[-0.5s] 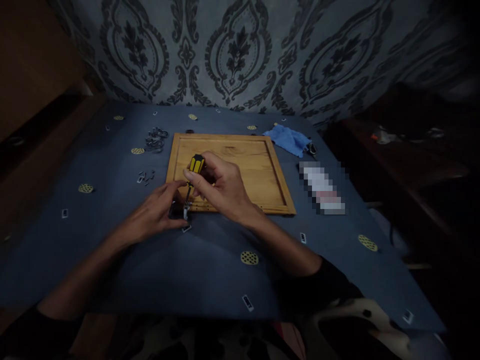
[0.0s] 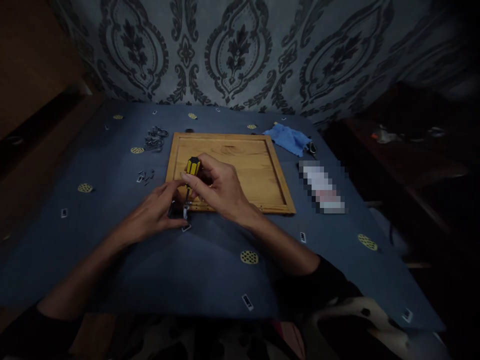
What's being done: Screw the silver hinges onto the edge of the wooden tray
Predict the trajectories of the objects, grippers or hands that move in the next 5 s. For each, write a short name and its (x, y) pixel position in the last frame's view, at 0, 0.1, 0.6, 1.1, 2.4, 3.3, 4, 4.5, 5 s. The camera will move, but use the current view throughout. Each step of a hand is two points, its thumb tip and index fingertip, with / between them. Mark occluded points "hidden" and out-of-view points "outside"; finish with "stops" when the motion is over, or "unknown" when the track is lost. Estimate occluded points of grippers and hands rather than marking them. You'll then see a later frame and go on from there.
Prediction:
yellow and black screwdriver: (191, 172) (191, 174) (187, 179) (193, 171) (190, 175) (191, 177) (190, 174) (187, 176) (183, 181)
left hand: (188, 219)/(187, 189) (187, 219)/(186, 193) (187, 218)/(184, 197) (188, 219)/(187, 192) (188, 219)/(186, 193) (187, 217)/(182, 199) (188, 218)/(186, 194) (187, 219)/(181, 201) (187, 218)/(182, 197)
right hand: (175, 173)/(195, 181) (172, 175)/(195, 181) (173, 182)/(195, 189) (173, 172)/(203, 182) (174, 174)/(200, 184) (176, 183)/(191, 180) (176, 176)/(201, 183) (174, 179)/(201, 184) (176, 187)/(189, 190)

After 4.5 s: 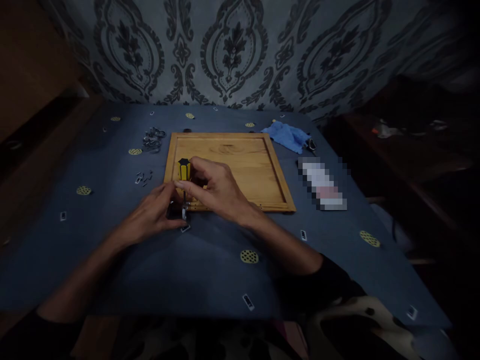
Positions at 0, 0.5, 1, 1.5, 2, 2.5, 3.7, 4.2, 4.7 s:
right hand: (170, 179)/(198, 184) (173, 187)/(186, 190) (172, 188)/(184, 188) (171, 174)/(196, 183) (171, 177)/(194, 186) (174, 188)/(183, 184) (171, 178)/(196, 185) (177, 191)/(184, 190) (173, 174)/(198, 182)

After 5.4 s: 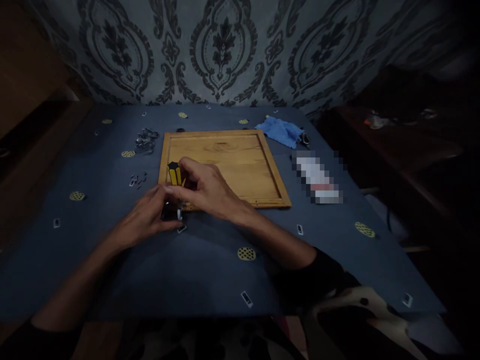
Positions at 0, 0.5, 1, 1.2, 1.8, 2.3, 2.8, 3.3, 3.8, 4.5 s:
yellow and black screwdriver: (175, 180) (174, 179) (177, 177) (177, 178) (178, 177) (180, 176) (179, 177) (171, 187) (182, 172) (177, 180)
right hand: (163, 186)/(183, 184) (159, 183)/(179, 188) (163, 181)/(189, 187) (164, 181)/(190, 187) (163, 180)/(186, 187) (165, 180)/(185, 186) (164, 183)/(184, 187) (157, 197)/(175, 196) (163, 176)/(185, 184) (164, 184)/(184, 188)

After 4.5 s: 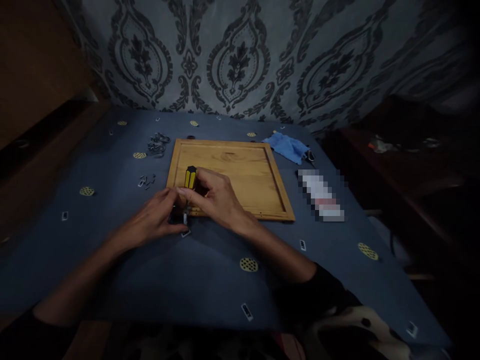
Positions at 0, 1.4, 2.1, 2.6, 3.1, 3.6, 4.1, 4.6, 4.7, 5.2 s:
right hand: (176, 187)/(194, 192) (178, 180)/(204, 188) (172, 188)/(196, 193) (176, 178)/(205, 187) (175, 183)/(197, 187) (178, 180)/(189, 182) (178, 180)/(189, 182) (175, 186)/(192, 191) (175, 188)/(190, 192) (172, 189)/(198, 194)

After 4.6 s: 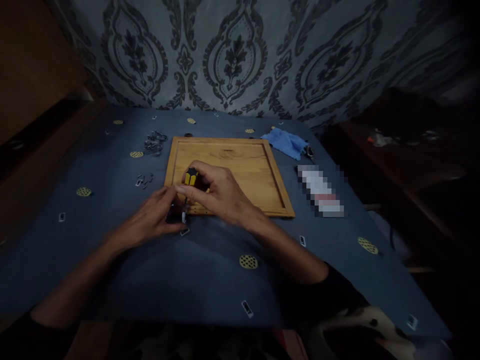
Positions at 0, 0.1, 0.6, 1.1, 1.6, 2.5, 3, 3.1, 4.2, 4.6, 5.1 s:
yellow and black screwdriver: (189, 182) (189, 184) (189, 186) (186, 187) (188, 185) (187, 184) (194, 175) (195, 174) (187, 184) stops
left hand: (185, 222)/(180, 205) (185, 222)/(181, 203) (184, 221)/(183, 202) (183, 221)/(184, 201) (184, 223)/(182, 204) (185, 221)/(185, 199) (185, 222)/(186, 197) (185, 223)/(187, 195) (181, 219)/(179, 182) (179, 224)/(182, 191) (173, 221)/(181, 194)
right hand: (171, 185)/(189, 190) (172, 187)/(187, 191) (169, 187)/(196, 192) (168, 185)/(197, 195) (169, 182)/(200, 191) (172, 189)/(189, 195) (174, 177)/(201, 188) (176, 176)/(202, 186) (173, 185)/(196, 191) stops

